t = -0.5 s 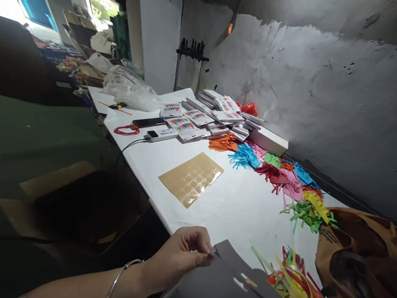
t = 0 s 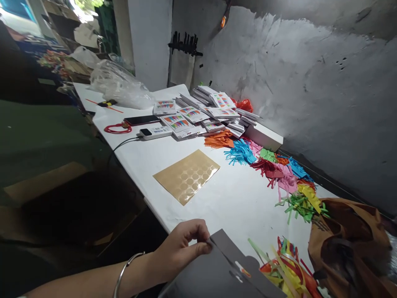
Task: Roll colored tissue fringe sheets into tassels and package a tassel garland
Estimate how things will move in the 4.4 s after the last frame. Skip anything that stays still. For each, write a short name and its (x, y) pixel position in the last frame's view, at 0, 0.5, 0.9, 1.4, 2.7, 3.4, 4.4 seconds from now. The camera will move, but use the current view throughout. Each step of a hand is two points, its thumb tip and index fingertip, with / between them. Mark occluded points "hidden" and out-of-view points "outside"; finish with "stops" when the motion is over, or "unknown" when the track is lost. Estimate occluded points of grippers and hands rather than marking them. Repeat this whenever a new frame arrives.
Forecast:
white printed garland box: (214, 275) (223, 282) (217, 283) (215, 285) (210, 291) (210, 295) (210, 286)
left hand: (214, 245)/(204, 247) (213, 236)/(215, 241) (218, 235)/(213, 240) (217, 244)/(223, 269) (235, 245)/(240, 232) (234, 245)/(239, 235) (227, 237)/(216, 250)

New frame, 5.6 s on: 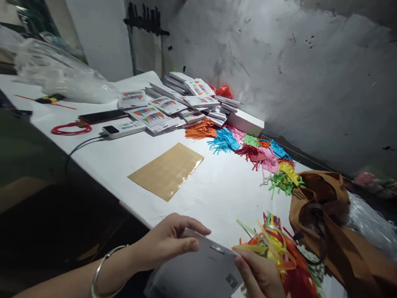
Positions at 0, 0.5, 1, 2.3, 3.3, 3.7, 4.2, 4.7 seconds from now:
white printed garland box: (195, 272) (139, 250) (128, 199) (125, 195) (130, 196) stops
tan sheet of round stickers: (167, 171) (167, 171) (169, 179) (173, 182) (176, 186) stops
left hand: (204, 240)/(207, 239) (146, 223)/(158, 230) (127, 175)/(131, 197) (153, 156)/(161, 165) (159, 161)/(167, 169) stops
right hand: (237, 261)/(222, 257) (212, 211)/(196, 202) (196, 158)/(199, 157) (186, 162)/(181, 160) (186, 164)/(184, 167) stops

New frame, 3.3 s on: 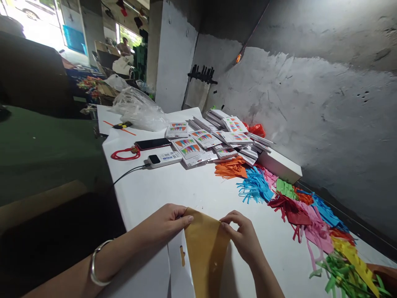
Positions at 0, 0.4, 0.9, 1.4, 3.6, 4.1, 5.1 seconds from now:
white printed garland box: (158, 272) (160, 270) (159, 269) (161, 270) outside hidden outside
tan sheet of round stickers: (206, 252) (207, 252) (204, 252) (205, 253) (188, 293) stops
left hand: (198, 219)/(202, 228) (198, 218)/(202, 227) (199, 218)/(205, 224) (199, 218)/(204, 224) outside/(219, 273) outside outside
right hand: (222, 222)/(219, 225) (225, 223)/(222, 227) (223, 222)/(220, 226) (223, 222)/(219, 225) outside unknown

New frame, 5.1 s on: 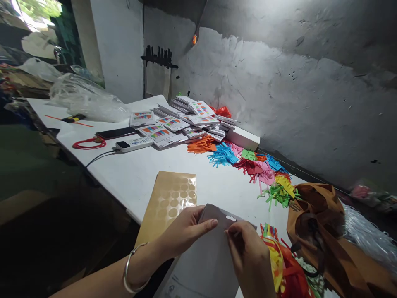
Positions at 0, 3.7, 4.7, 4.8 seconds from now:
white printed garland box: (205, 261) hidden (210, 197) (211, 197)
multicolored tissue tassel bundle: (284, 267) (284, 267) (245, 243) (239, 240)
left hand: (220, 222)/(221, 226) (167, 173)/(170, 161) (214, 218)/(227, 204) (215, 217)/(227, 202)

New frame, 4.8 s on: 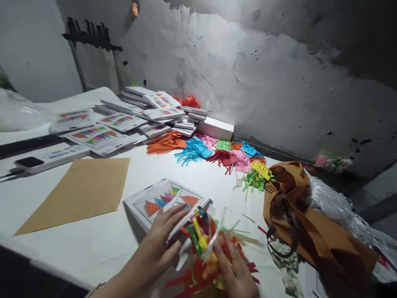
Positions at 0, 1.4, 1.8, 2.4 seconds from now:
white printed garland box: (166, 210) (137, 255) hidden hidden
left hand: (174, 234)/(189, 211) (99, 284)/(145, 241) unknown

